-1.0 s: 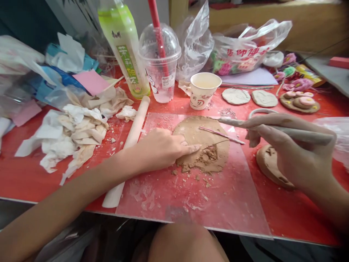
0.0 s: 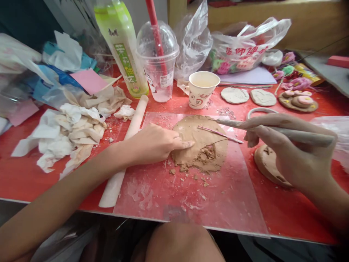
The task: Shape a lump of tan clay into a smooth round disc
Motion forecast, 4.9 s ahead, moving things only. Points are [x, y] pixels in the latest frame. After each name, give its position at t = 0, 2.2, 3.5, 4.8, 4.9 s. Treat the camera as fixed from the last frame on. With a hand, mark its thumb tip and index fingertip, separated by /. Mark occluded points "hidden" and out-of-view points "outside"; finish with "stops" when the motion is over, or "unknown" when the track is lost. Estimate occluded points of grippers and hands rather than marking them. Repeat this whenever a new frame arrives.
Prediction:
gray clay-covered brush: [273, 131] [286, 126] [278, 128] [275, 139] [273, 136]
left hand: [172, 141]/[190, 143] [183, 139]/[197, 137] [184, 138]/[198, 134] [184, 133]/[193, 130] [183, 133]/[193, 131]
right hand: [254, 129]/[248, 143] [297, 117]/[263, 128] [277, 123]/[260, 128] [271, 126]/[260, 139] unknown

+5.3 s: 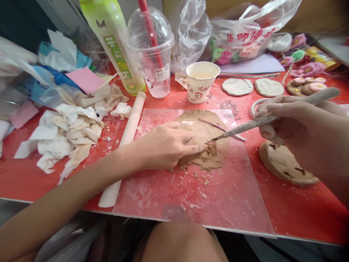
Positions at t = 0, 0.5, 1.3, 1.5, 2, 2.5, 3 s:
gray clay-covered brush: [274, 117] [281, 110] [280, 111] [284, 110] [278, 112] [273, 113] [281, 112]
left hand: [183, 146]/[200, 150] [184, 149]/[198, 154] [188, 154]/[192, 158] [179, 149]/[193, 155] [170, 168]/[170, 169] [182, 168]/[180, 168] [178, 157]/[192, 161]
right hand: [263, 110]/[267, 121] [272, 101]/[277, 111] [272, 103]/[272, 115] [277, 101]/[281, 116] [270, 103]/[268, 114] [264, 104]/[270, 114] [270, 104]/[269, 114]

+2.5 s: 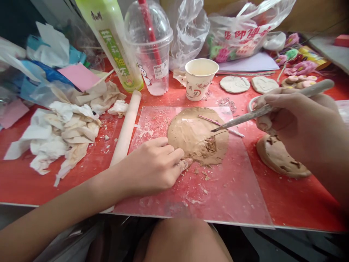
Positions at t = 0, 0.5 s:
gray clay-covered brush: [272, 108] [280, 107]
left hand: [184, 165]/[181, 165] [179, 154]/[193, 157]

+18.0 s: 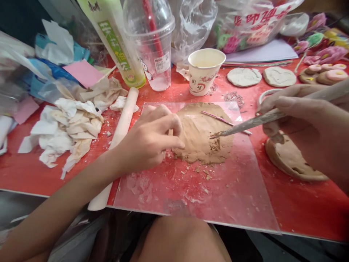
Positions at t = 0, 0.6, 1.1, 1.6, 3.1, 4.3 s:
gray clay-covered brush: hidden [279, 109] [281, 109] [280, 109] [291, 100] [325, 91]
left hand: [170, 137]/[184, 149] [185, 152]/[192, 136] [179, 148]/[186, 132] [189, 155]/[196, 136] [188, 134]/[193, 126] [199, 139]/[205, 120]

